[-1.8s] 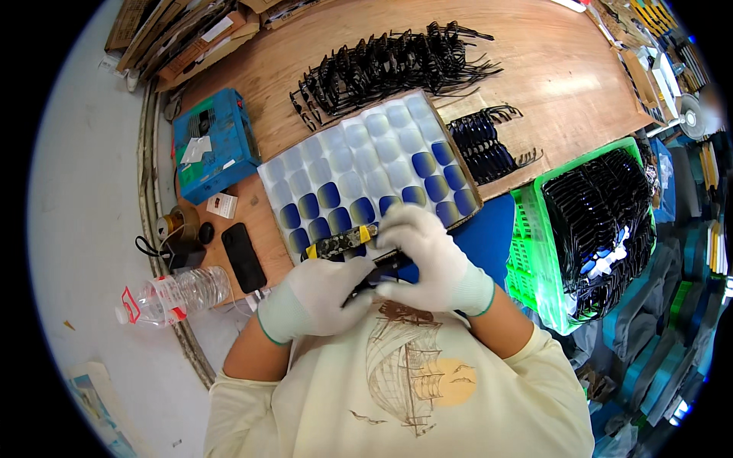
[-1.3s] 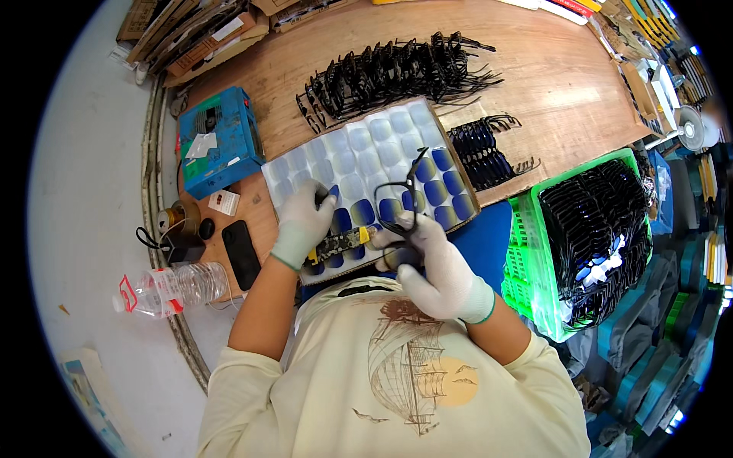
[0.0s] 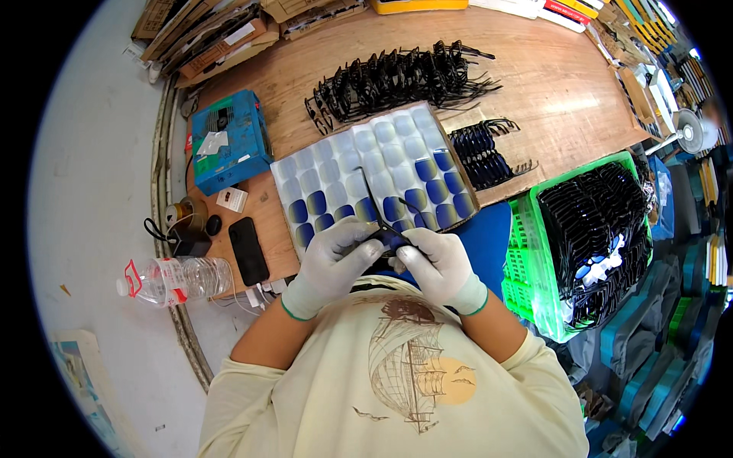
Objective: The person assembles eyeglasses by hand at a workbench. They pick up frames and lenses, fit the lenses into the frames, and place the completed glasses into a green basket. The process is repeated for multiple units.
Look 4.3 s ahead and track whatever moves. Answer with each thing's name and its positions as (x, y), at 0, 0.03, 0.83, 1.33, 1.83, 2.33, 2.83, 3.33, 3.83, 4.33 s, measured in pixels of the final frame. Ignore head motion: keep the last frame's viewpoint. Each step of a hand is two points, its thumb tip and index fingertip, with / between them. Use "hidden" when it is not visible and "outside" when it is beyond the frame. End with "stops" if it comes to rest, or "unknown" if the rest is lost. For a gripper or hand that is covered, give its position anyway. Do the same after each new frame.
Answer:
black eyeglass frame: (388, 237) (388, 237) (498, 150) stops
black eyeglass frame: (315, 116) (315, 116) (315, 116) (315, 121) (311, 126) (371, 229) (372, 243) (372, 243) (369, 271) (384, 242)
blue tinted lens: (425, 169) (425, 169) (425, 169) (425, 169) (424, 172) (378, 229) (375, 245) (377, 242) (391, 270) (391, 264)
left hand: (376, 248)/(382, 237) (377, 249)/(383, 238) (355, 174)/(346, 163) (326, 119)/(320, 118) (316, 137)/(319, 131) (363, 244)/(368, 238) (361, 257)/(367, 249) (364, 262)/(366, 242) (333, 211)/(327, 206) (325, 214)/(315, 208)
right hand: (401, 251)/(395, 250) (402, 251)/(396, 251) (487, 159)/(486, 154) (499, 145)/(501, 142) (427, 182)/(431, 170) (392, 239)/(391, 222) (389, 252)/(395, 253) (385, 260)/(387, 263) (384, 281)/(387, 263) (392, 272)/(385, 225)

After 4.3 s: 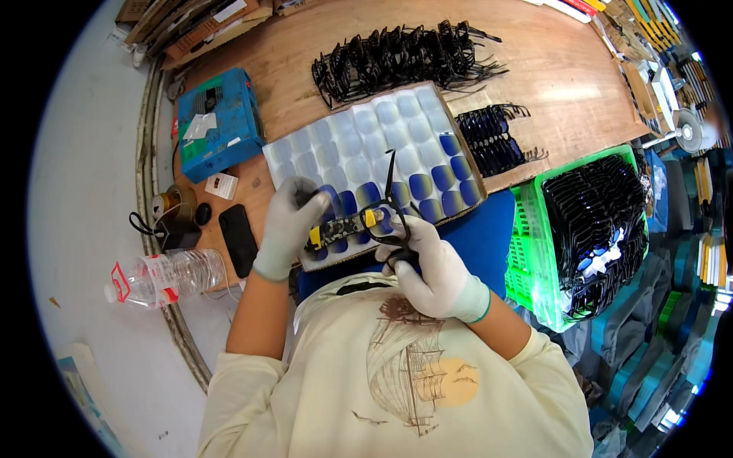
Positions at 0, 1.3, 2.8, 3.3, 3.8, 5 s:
black eyeglass frame: (392, 235) (405, 261) (386, 278) (372, 259) (385, 232) (516, 135)
black eyeglass frame: hidden hidden (324, 83) (324, 83) (324, 83) (282, 74)
blue tinted lens: (307, 198) hidden (388, 279) (376, 263) (384, 233) hidden
left hand: (325, 203)/(313, 196) (319, 313)/(320, 317) (377, 297)/(388, 279) (366, 264)/(369, 260) (375, 245)/(374, 232) (287, 100)/(278, 93)
right hand: (401, 268)/(393, 217) (397, 282)/(405, 263) (404, 297)/(380, 283) (391, 277)/(384, 266) (395, 251)/(399, 245) (459, 150)/(455, 135)

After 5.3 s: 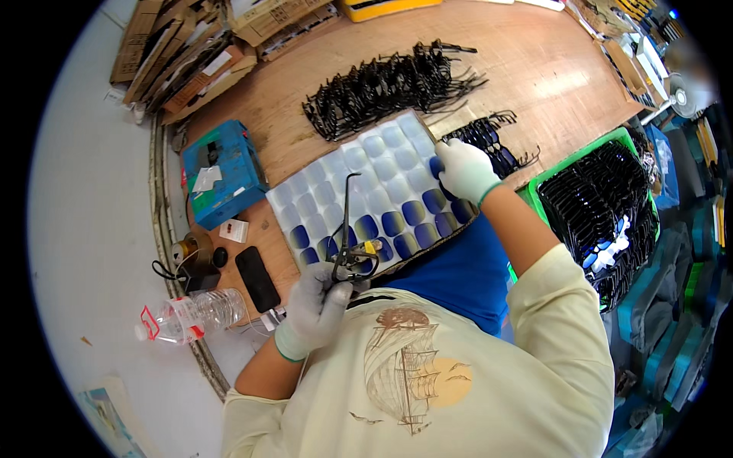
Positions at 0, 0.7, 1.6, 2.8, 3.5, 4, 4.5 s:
yellow and camouflage utility knife: (355, 254) (355, 254) (355, 254) (355, 254) (354, 249) (353, 246) (315, 217)
black eyeglass frame: (352, 259) (375, 264) (371, 286) (389, 246) (362, 251) (394, 238) (389, 244)
blue tinted lens: (436, 166) (382, 265) (374, 284) (380, 281) hidden hidden hidden
blue tinted lens: (299, 237) (299, 237) (299, 237) (301, 231) (343, 267) (363, 259) (384, 251)
left hand: (339, 284)/(340, 270) (366, 280)/(368, 269) (372, 302)/(367, 274) (314, 239)/(289, 228) (368, 272)/(349, 265) (344, 260)/(338, 238) (344, 252)/(343, 228)
right hand: (448, 168)/(443, 160) (393, 259)/(389, 246) (391, 295)/(399, 286) (392, 280)/(383, 234) (370, 275)/(368, 246) (395, 251)/(392, 240) (390, 267)/(387, 261)

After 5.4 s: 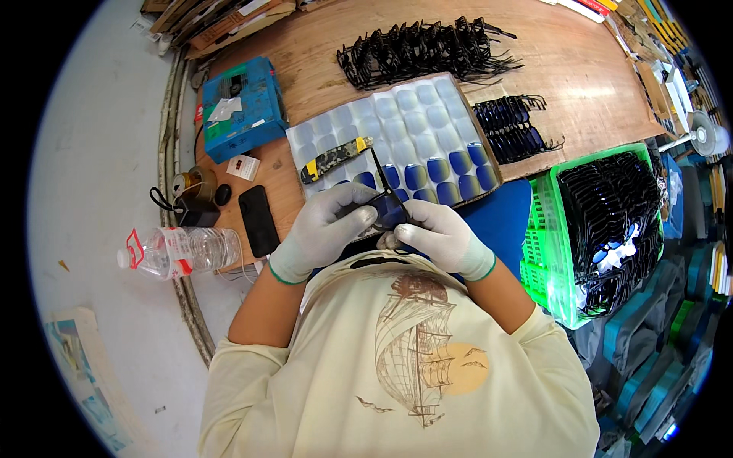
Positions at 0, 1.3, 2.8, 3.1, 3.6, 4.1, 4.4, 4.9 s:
black eyeglass frame: (387, 210) (399, 200) (535, 123) stops
black eyeglass frame: (345, 69) (345, 69) (368, 162) (378, 181) (404, 197) (403, 206) (400, 201) (431, 229)
blue tinted lens: (387, 212) (406, 190) hidden hidden hidden hidden hidden hidden
blue tinted lens: hidden hidden hidden (430, 198) (404, 199) (403, 208) (400, 201) (447, 236)
left hand: (371, 214)/(379, 207) (394, 215)/(391, 205) (358, 184)/(357, 168) (369, 207)/(373, 197) (391, 213)/(391, 212) (386, 221)/(386, 215) (391, 223)/(386, 199) (392, 195)/(392, 193)
right hand: (400, 229)/(387, 231) (413, 214)/(408, 209) (411, 183)/(418, 173) (433, 210)/(436, 203) (415, 202)/(411, 194) (419, 221)/(422, 212) (407, 217)/(404, 215) (443, 245)/(446, 224)

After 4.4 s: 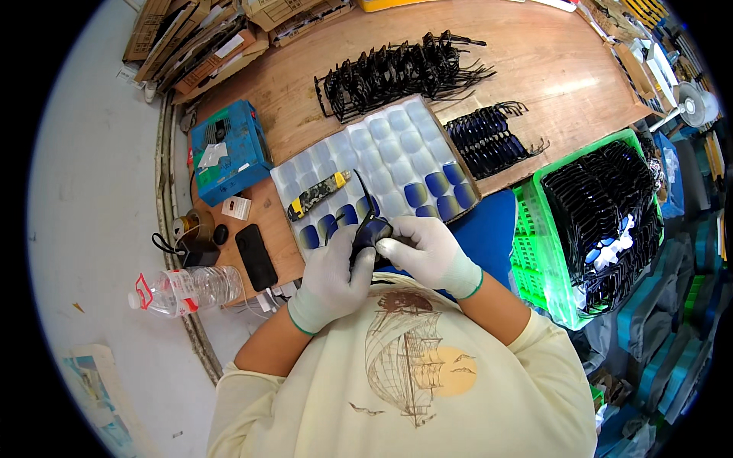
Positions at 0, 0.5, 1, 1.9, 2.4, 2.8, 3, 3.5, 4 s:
black eyeglass frame: (370, 235) (404, 253) (426, 207) (394, 230) (404, 211) (519, 115) (513, 130) stops
black eyeglass frame: hidden hidden (323, 95) (323, 95) (323, 95) (323, 95) (315, 101) (336, 182) (354, 227)
blue tinted lens: (374, 232) (420, 262) (428, 237) hidden hidden hidden hidden hidden hidden
blue tinted lens: (367, 206) (367, 206) (368, 207) (394, 232) (402, 215) hidden hidden hidden hidden
blue tinted lens: hidden hidden hidden hidden hidden (403, 233) (403, 233) (400, 228) (387, 253)
left hand: (367, 254)/(362, 231) (364, 228)/(366, 226) (373, 210)/(359, 200) (377, 235)/(375, 230) (395, 228)/(391, 225) (304, 89)/(307, 100) (314, 95)/(316, 106) (340, 195)/(334, 181) (355, 249)/(360, 237)
right hand: (381, 247)/(380, 245) (416, 271)/(417, 251) (426, 238)/(421, 197) (407, 246)/(400, 247) (410, 229)/(412, 228) (520, 124)/(522, 127) (512, 133)/(513, 134) (404, 233)/(406, 224) (394, 252)/(390, 237)

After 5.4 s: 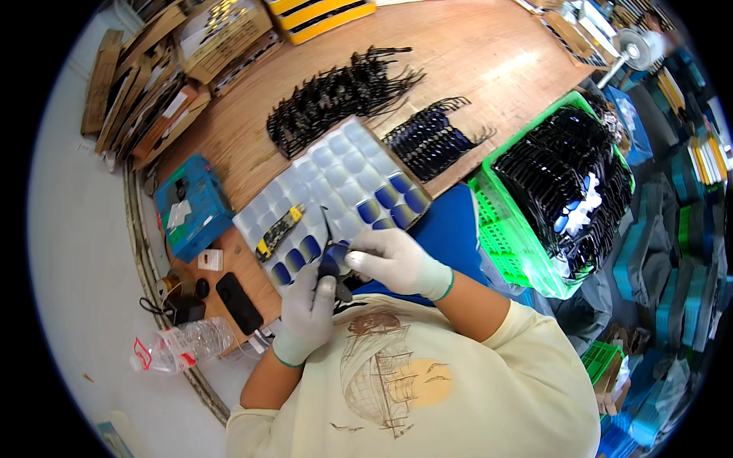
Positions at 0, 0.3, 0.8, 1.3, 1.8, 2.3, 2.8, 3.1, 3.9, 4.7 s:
black eyeglass frame: (332, 261) (327, 255) (327, 265) (369, 270) (357, 225) (343, 251) (341, 263) (340, 239) (450, 112) (446, 117)
black eyeglass frame: hidden hidden hidden hidden hidden hidden (279, 133) (279, 133) (276, 137) (295, 225)
blue tinted lens: (336, 259) (319, 257) (316, 266) hidden hidden hidden hidden hidden hidden hidden
blue tinted lens: (342, 253) (342, 253) (342, 253) (342, 253) (334, 252) (321, 251) (339, 267) (339, 247) hidden hidden
blue tinted lens: hidden hidden hidden hidden hidden hidden (384, 228) (384, 228) (384, 228) (346, 243)
left hand: (327, 278)/(334, 269) (316, 271)/(325, 262) (314, 277)/(321, 259) (321, 251)/(311, 244) (339, 256)/(331, 243) (308, 262)/(307, 242) (333, 273)/(337, 265) (341, 259)/(336, 258) (278, 144)/(273, 151) (304, 255)/(309, 250)
right hand: (348, 259)/(352, 270) (337, 270)/(349, 272) (339, 278)/(345, 270) (381, 280)/(395, 273) (363, 266)/(352, 225) (347, 277)/(342, 266) (360, 271)/(356, 273) (357, 261)/(353, 253) (448, 115)/(455, 123) (354, 239)/(349, 225)

